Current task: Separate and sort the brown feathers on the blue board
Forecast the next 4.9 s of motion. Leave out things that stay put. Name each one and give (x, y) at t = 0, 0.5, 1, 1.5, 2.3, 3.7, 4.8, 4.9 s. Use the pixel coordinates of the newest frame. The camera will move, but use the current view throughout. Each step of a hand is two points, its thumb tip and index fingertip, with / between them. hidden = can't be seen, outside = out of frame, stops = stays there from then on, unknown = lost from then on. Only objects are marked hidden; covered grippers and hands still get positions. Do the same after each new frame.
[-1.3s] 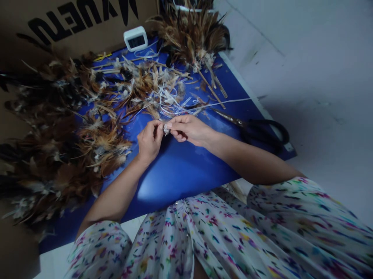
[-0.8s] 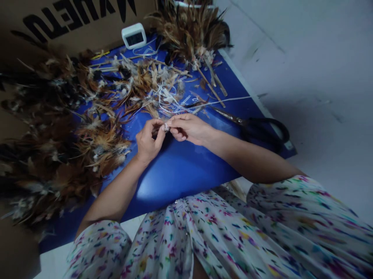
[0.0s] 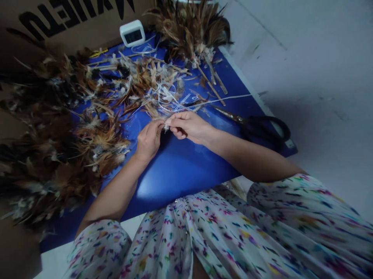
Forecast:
small brown and white feather tuft: (166, 125) (167, 125) (166, 125) (162, 123) (161, 123) (159, 127) (75, 167) hidden
left hand: (163, 126)/(165, 124) (164, 128)/(167, 125) (163, 127)/(166, 126) (157, 122)/(158, 122) (152, 119)/(154, 121) (129, 126)/(135, 121) (81, 167)/(72, 161) (108, 164)/(106, 156)
right hand: (165, 123)/(171, 125) (167, 123)/(171, 126) (165, 123)/(171, 127) (163, 121)/(171, 126) (168, 129)/(169, 134) (161, 128)/(162, 127) (159, 142)/(159, 144) (160, 142)/(157, 143)

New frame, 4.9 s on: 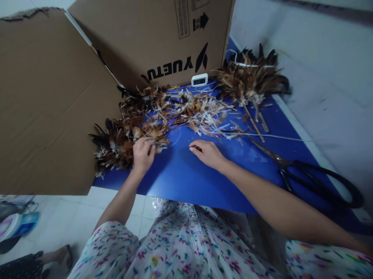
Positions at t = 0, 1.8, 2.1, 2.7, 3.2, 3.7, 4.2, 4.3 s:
dark feather bunch: hidden (155, 90) (159, 96) (169, 112) (166, 115) stops
left hand: (153, 147)/(154, 142) (157, 96)/(154, 96) unknown
right hand: (192, 148)/(189, 149) (195, 141)/(194, 136) (195, 141)/(194, 136) (195, 141)/(195, 137) (198, 138)/(194, 138) (195, 140)/(192, 141) (199, 136)/(195, 134) (201, 133)/(198, 130)

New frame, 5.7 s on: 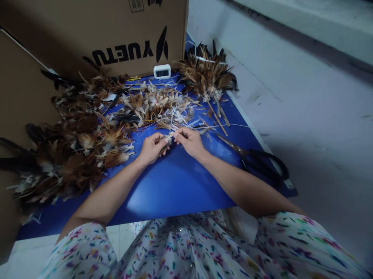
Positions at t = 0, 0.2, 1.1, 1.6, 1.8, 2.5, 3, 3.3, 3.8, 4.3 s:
small brown feather bunch with white base: (171, 138) (169, 137) (132, 120) (130, 117) (130, 117) (147, 119) (139, 116) (136, 116) (139, 110) (146, 115)
brown feather: hidden hidden hidden hidden hidden hidden (162, 105) (160, 104) (157, 98) (158, 110)
left hand: (171, 138)/(166, 141) (170, 139)/(166, 142) (136, 122)/(124, 114) (142, 127)/(133, 112) (143, 128)/(140, 113) (152, 125)/(151, 128) (145, 120)/(145, 127) (142, 120)/(142, 123) (143, 120)/(141, 118) (149, 122)/(147, 123)
right hand: (174, 134)/(175, 137) (173, 136)/(172, 134) (170, 129)/(165, 128) (155, 103)/(158, 101) (162, 98)/(161, 101) (154, 130)/(153, 128) (168, 104)/(161, 101) (164, 100)/(161, 101) (156, 103)/(156, 100) (159, 114)/(156, 112)

